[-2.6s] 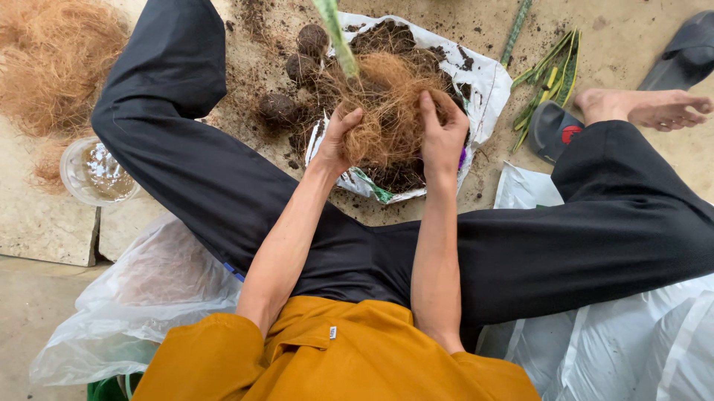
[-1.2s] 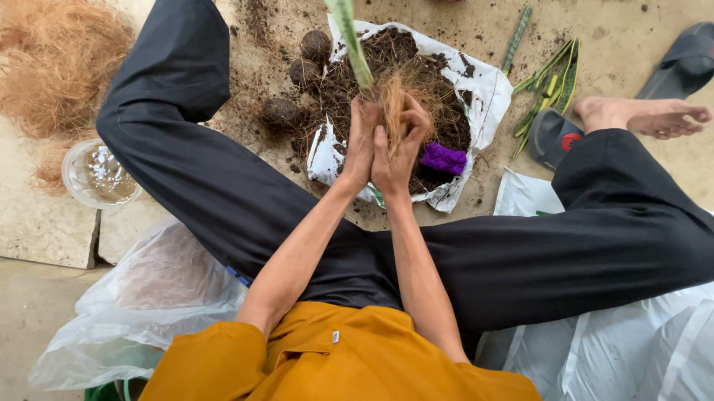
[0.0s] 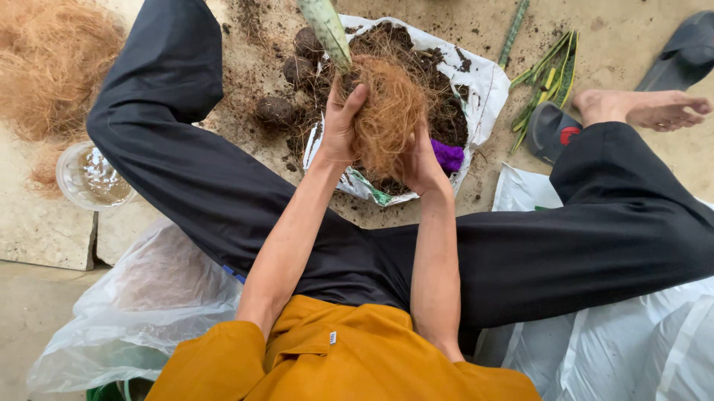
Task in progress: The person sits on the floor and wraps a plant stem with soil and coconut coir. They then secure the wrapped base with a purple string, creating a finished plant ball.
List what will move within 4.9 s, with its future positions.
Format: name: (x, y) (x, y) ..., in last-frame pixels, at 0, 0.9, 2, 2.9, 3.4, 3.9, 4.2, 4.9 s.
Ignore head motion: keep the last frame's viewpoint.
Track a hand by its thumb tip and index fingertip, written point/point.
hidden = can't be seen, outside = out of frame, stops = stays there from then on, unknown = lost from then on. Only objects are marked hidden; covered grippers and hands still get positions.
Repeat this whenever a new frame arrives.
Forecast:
snake plant with coir-wrapped root ball: (382, 107) (399, 111) (404, 114) (414, 127) (393, 124) (394, 119) (391, 122) (398, 122)
left hand: (363, 91)/(360, 65) (417, 118)/(395, 90) (397, 116)/(397, 89) (404, 121)/(404, 99) (390, 113)/(389, 94) (399, 112)/(395, 98) (384, 108)/(377, 78) (399, 129)/(412, 112)
right hand: (429, 108)/(389, 114) (430, 113)/(433, 88) (410, 111)/(412, 91) (472, 130)/(461, 114) (448, 131)/(417, 92) (416, 115)/(407, 99) (414, 108)/(399, 101) (417, 123)/(408, 105)

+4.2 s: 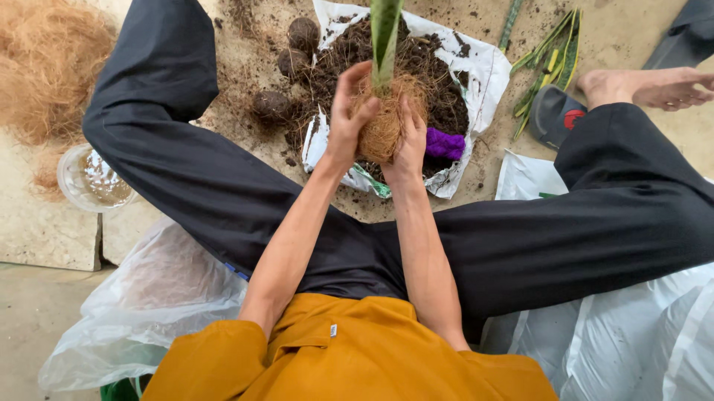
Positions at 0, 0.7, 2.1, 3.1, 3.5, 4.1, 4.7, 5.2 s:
snake plant with coir-wrapped root ball: (386, 117) (393, 117) (395, 113) (389, 118) (390, 122) (388, 119) (371, 114) (364, 114)
purple string bundle: (444, 145) (444, 145) (444, 145) (432, 142) (433, 143) (426, 147) (428, 104) (429, 104)
left hand: (376, 103)/(370, 73) (393, 124)/(406, 106) (370, 110)/(387, 89) (385, 127)/(379, 95) (392, 133)/(386, 100) (384, 127)/(378, 94) (364, 118)/(358, 87) (348, 113)/(364, 97)
right hand: (408, 102)/(393, 95) (413, 117)/(403, 98) (428, 106)/(411, 94) (436, 149)/(437, 126) (432, 155)/(437, 126) (436, 149)/(438, 139) (446, 95)/(433, 88) (441, 98)/(427, 75)

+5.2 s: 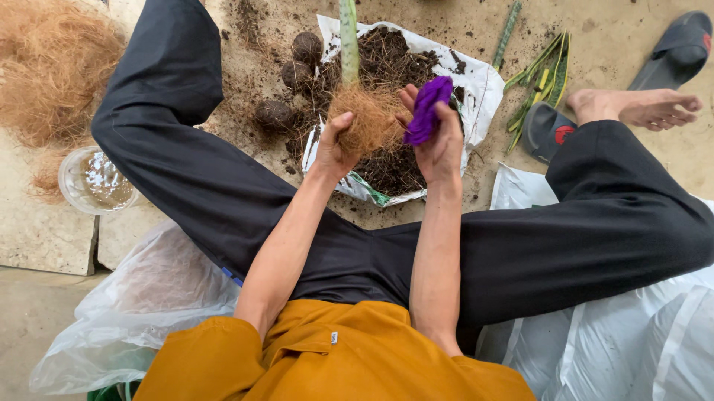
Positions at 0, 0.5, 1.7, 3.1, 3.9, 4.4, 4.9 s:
snake plant with coir-wrapped root ball: (365, 118) (369, 122) (382, 123) (396, 134) (382, 112) (345, 101) (363, 146)
purple string bundle: (428, 109) (442, 107) (445, 119) (436, 128) stops
left hand: (349, 116)/(365, 102) (353, 122)/(376, 95) (367, 126)/(389, 102) (392, 131)/(412, 106) (359, 99)/(395, 86) (327, 94)/(354, 72) (349, 149)/(388, 102)
right hand: (440, 103)/(427, 82) (461, 103)/(454, 82) (436, 114)/(435, 91) (488, 104)/(478, 108) (394, 146)/(392, 135) (460, 111)/(445, 109) (458, 103)/(444, 97)

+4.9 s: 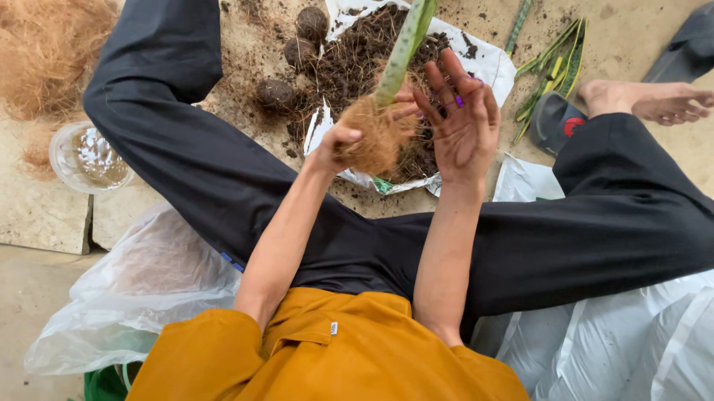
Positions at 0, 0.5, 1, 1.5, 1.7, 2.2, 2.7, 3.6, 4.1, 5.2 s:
snake plant with coir-wrapped root ball: (374, 131) (345, 107) (374, 97) (389, 90) (390, 88) (371, 78) (375, 92) (383, 115) (369, 106) (375, 108)
left hand: (360, 134)/(402, 87) (339, 109)/(360, 66) (375, 97)/(358, 68) (363, 102)/(364, 79) (352, 99)/(368, 73) (362, 90)/(355, 67) (349, 98)/(372, 76) (369, 142)/(369, 87) (346, 128)/(354, 78) (344, 116)/(380, 94)
right hand: (479, 91)/(464, 83) (529, 91)/(515, 104) (456, 88)/(443, 86) (363, 122)/(353, 124) (365, 124)/(361, 133) (364, 134)/(364, 158) (395, 113)/(391, 132) (431, 98)/(418, 101) (468, 107)/(440, 108) (415, 100)/(407, 109)

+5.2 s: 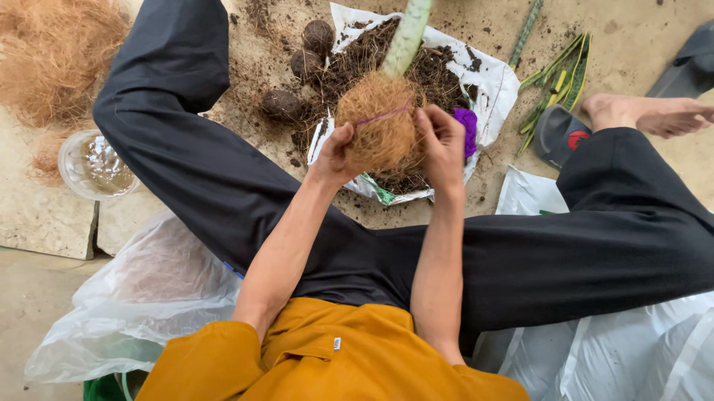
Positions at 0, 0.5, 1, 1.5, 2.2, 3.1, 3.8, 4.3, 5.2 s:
snake plant with coir-wrapped root ball: (379, 120) (404, 108) (393, 81) (390, 103) (399, 140) (394, 125) (381, 119) (380, 116) (391, 106)
left hand: (348, 128)/(384, 106) (384, 124)/(388, 75) (387, 105)/(366, 58) (386, 113)/(376, 82) (386, 114)/(408, 108) (391, 149)/(394, 97) (366, 125)/(388, 116) (363, 117)/(396, 83) (382, 118)/(363, 69)
right hand: (418, 113)/(410, 121) (395, 119)/(404, 101) (403, 123)/(399, 122) (408, 143)/(416, 139) (404, 150)/(418, 136) (425, 120)/(436, 114) (411, 104)/(413, 104) (405, 103)/(406, 99) (406, 125)/(408, 123)

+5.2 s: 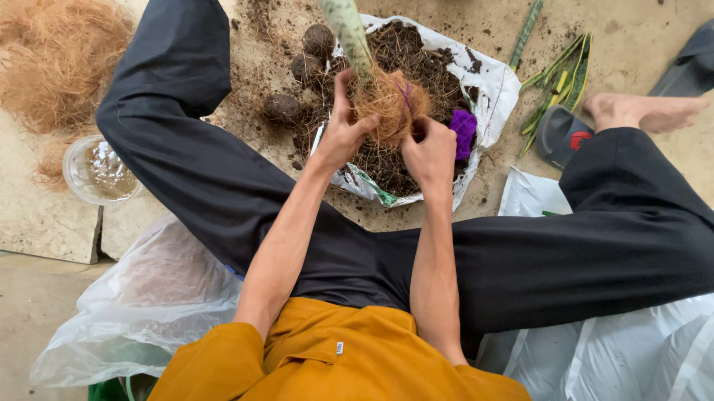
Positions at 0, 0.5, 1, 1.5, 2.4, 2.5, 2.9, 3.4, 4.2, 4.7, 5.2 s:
snake plant with coir-wrapped root ball: (389, 105) (388, 101) (402, 105) (396, 110) (391, 101) (386, 92) (385, 96) (375, 111) (392, 120) (396, 107) (397, 95)
purple string bundle: (462, 133) (462, 133) (462, 133) (462, 133) (462, 133) (462, 133) (462, 133) (462, 133) (428, 151) (409, 159) (394, 154)
left hand: (380, 117)/(361, 69) (386, 114)/(370, 78) (407, 132)/(402, 81) (406, 136)/(402, 86) (385, 97)/(385, 78) (379, 94)/(374, 73) (355, 88)/(391, 83) (345, 91)/(392, 88) (386, 119)/(399, 123) (396, 123)/(385, 88) (385, 100)/(393, 85)
right hand: (404, 123)/(407, 122) (438, 118)/(429, 139) (437, 109)/(431, 111) (429, 112)/(427, 109) (400, 119)/(399, 121) (393, 120)/(394, 117) (383, 124)/(383, 135) (407, 121)/(406, 133) (422, 118)/(413, 134) (425, 115)/(418, 117) (411, 123)/(406, 121)

